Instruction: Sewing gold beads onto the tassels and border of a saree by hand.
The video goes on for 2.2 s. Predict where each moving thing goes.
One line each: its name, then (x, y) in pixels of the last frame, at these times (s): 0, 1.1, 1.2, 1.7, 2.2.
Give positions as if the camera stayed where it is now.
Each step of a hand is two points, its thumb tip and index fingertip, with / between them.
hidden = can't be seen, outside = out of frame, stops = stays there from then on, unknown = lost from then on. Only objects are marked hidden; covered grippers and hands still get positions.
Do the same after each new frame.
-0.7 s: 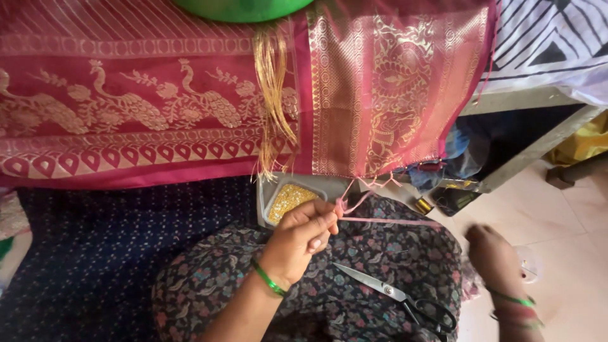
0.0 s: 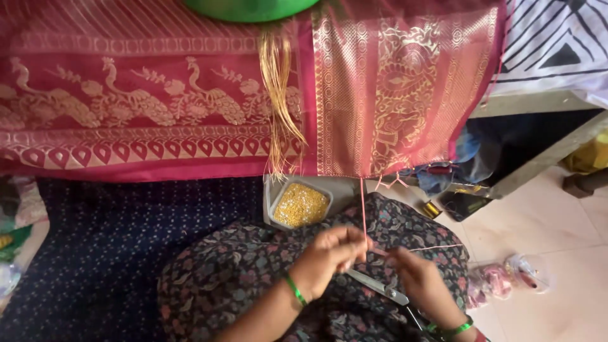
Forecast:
pink sewing thread with needle: (365, 233) (362, 201) (367, 207) (362, 209) (360, 206)
left hand: (360, 244)/(366, 244) (353, 201)/(357, 197) (360, 201)/(364, 192) (352, 198)/(352, 191) (352, 204)/(353, 200)
right hand: (395, 265)/(389, 258) (371, 196)/(372, 191) (376, 199)/(374, 194) (383, 194)/(385, 186) (375, 199)/(378, 197)

